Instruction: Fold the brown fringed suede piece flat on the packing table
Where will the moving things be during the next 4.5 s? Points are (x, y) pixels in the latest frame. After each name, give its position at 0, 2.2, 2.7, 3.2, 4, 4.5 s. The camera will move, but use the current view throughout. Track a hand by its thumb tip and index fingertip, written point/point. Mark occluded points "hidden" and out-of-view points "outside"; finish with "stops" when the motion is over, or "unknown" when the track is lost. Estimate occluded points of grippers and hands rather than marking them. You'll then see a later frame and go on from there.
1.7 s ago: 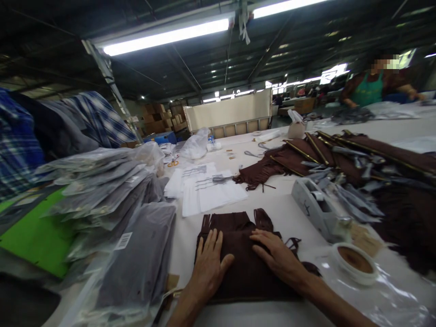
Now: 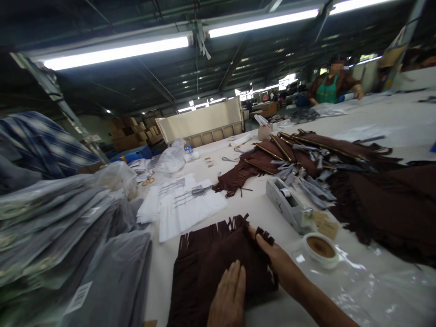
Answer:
brown fringed suede pouch: (219, 271) (216, 285) (215, 287) (220, 284) (212, 263) (209, 256)
right hand: (255, 234)/(244, 229) (231, 243)/(238, 227) (228, 264)/(227, 241) (240, 234)/(241, 224) (224, 221)/(229, 231) (220, 228)/(220, 241)

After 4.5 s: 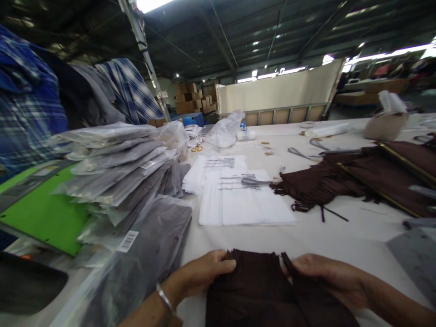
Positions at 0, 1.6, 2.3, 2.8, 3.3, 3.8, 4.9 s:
brown fringed suede pouch: (266, 298) outside outside outside outside outside outside
left hand: (242, 266)/(243, 268) outside outside outside outside outside outside
right hand: (292, 266)/(285, 280) outside (311, 293)/(307, 298) (331, 317)/(331, 323) (324, 301)/(307, 293) (326, 318)/(313, 301) (351, 303)/(321, 290)

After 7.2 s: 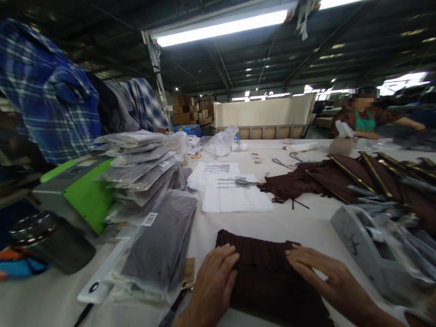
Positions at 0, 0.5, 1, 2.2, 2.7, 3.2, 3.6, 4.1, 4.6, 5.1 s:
brown fringed suede pouch: (267, 277) (262, 273) (266, 278) (258, 275) (266, 283) (266, 283) (266, 283) (266, 285) (274, 279) (282, 283)
wrist strap in clear plastic sleeve: hidden hidden hidden hidden hidden outside outside outside (289, 280) (278, 265)
left hand: (230, 271)/(241, 255) (216, 248)/(226, 252) (210, 258)/(221, 259) unknown
right hand: (294, 266)/(286, 263) (281, 263)/(272, 241) (284, 281)/(271, 253) (219, 287)/(214, 279) unknown

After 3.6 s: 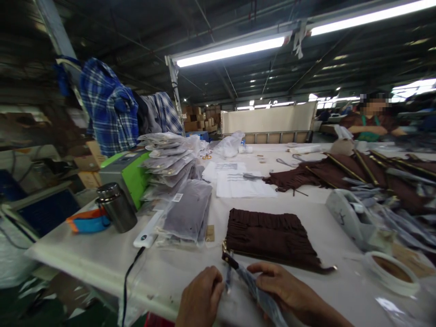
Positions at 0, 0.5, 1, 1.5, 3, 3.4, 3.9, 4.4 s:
brown fringed suede pouch: (270, 237) (269, 236) (275, 234) (280, 235) (287, 228) stops
wrist strap in clear plastic sleeve: (260, 292) (275, 275) (284, 226) (277, 217) (274, 211) (276, 210) (294, 223) (276, 213)
left hand: (215, 286)/(220, 290) (224, 257)/(234, 239) (240, 243)/(246, 237) (248, 242)/(250, 236) (266, 243)/(268, 235) (265, 241)/(268, 238) (265, 241)/(266, 235) (265, 239)/(266, 234)
right hand: (254, 279)/(247, 273) (261, 259)/(253, 258) (272, 236)/(268, 233) (257, 231)/(255, 233) (269, 231)/(271, 240) (271, 238)/(267, 238) (277, 246)/(274, 248) (271, 250)/(269, 255)

